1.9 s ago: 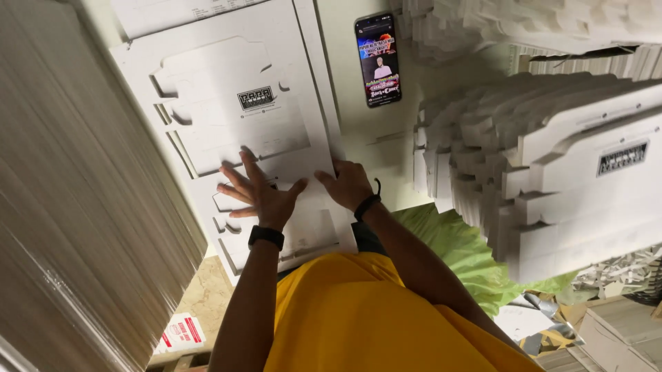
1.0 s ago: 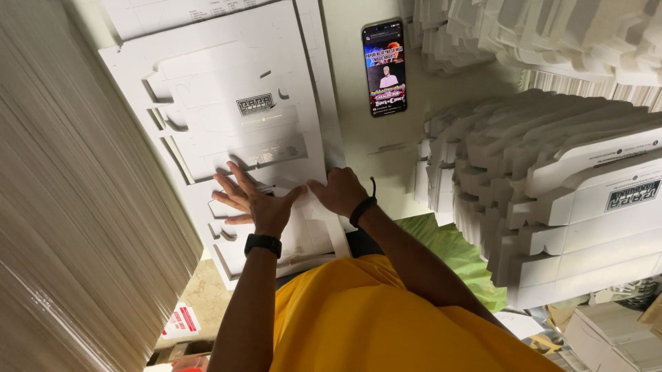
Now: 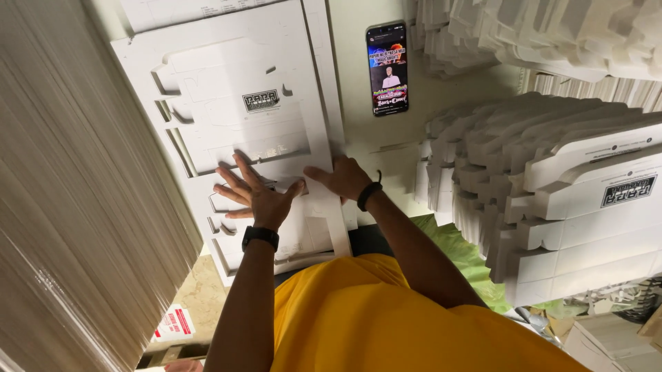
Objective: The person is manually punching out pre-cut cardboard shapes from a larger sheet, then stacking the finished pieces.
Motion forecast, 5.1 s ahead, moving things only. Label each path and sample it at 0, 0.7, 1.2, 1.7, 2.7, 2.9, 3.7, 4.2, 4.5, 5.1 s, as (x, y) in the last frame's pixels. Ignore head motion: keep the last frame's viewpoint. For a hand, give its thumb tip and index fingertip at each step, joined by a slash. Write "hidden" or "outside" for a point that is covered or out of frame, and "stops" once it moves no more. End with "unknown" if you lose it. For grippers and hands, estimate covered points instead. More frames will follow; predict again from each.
stack of white die-cut cardboard sheets: (252, 147) (241, 146) (248, 148) (253, 147) (246, 157) (244, 158) (248, 153) stops
right hand: (301, 167)/(318, 184) (300, 187)/(324, 198) (301, 175)/(326, 197) (314, 167)/(336, 189) (387, 119)/(395, 102) (378, 147)/(390, 127) (372, 149)/(393, 121) (372, 149)/(394, 115) (372, 149)/(396, 112) (356, 177)/(363, 171)

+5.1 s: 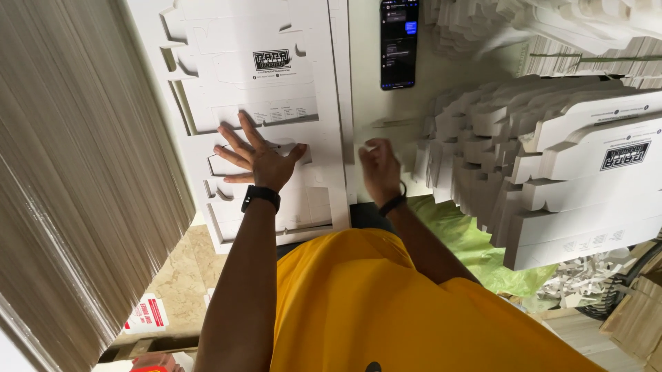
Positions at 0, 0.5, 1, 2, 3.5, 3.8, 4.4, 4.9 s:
left hand: (302, 149)/(238, 115) (300, 147)/(237, 116) (302, 148)/(238, 118) (315, 173)/(268, 131) (322, 171)/(264, 132) (321, 171)/(257, 132) stops
right hand: (360, 150)/(367, 145) (360, 168)/(361, 156) (346, 171)/(351, 158) (334, 168)/(343, 162) (333, 171)/(345, 165) stops

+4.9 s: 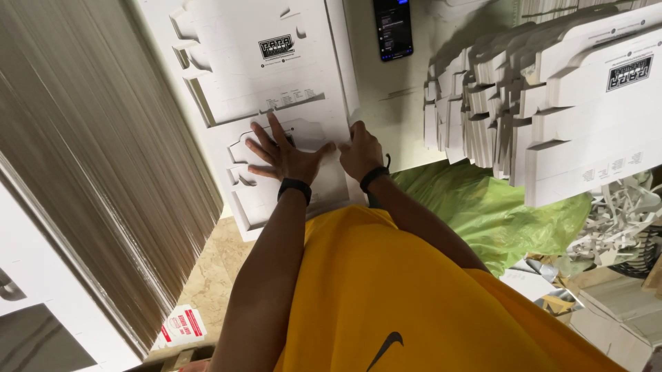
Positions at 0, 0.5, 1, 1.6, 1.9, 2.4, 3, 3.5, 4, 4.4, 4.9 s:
left hand: (335, 143)/(267, 116) (333, 141)/(265, 116) (327, 142)/(263, 115) (328, 140)/(262, 115) (330, 142)/(262, 115) (321, 144)/(262, 114) (322, 143)/(262, 117) (327, 144)/(265, 116) (312, 143)/(266, 116) (314, 132)/(266, 116) (313, 133)/(268, 116)
right hand: (342, 145)/(351, 138) (329, 158)/(352, 158) (334, 165)/(346, 170) (324, 159)/(340, 175) (333, 154)/(348, 166) (326, 167)/(341, 171) (324, 158)/(338, 174) (340, 141)/(338, 158) (327, 133)/(351, 132) (321, 117)/(334, 128) (333, 116)/(331, 132)

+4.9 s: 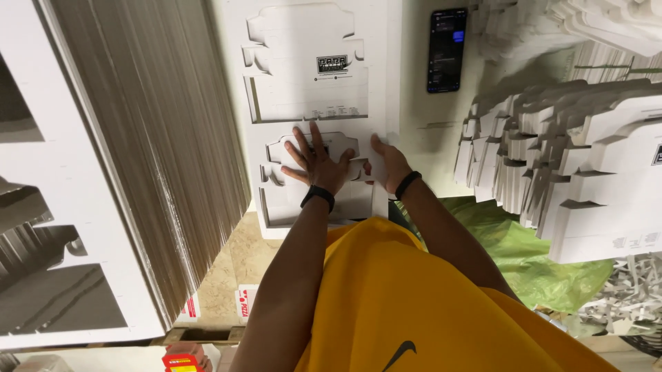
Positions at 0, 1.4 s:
stack of white die-cut cardboard sheets: (313, 116) (325, 126)
left hand: (349, 148)/(310, 125) (283, 147)/(272, 120)
right hand: (371, 136)/(365, 150) (379, 141)/(392, 138)

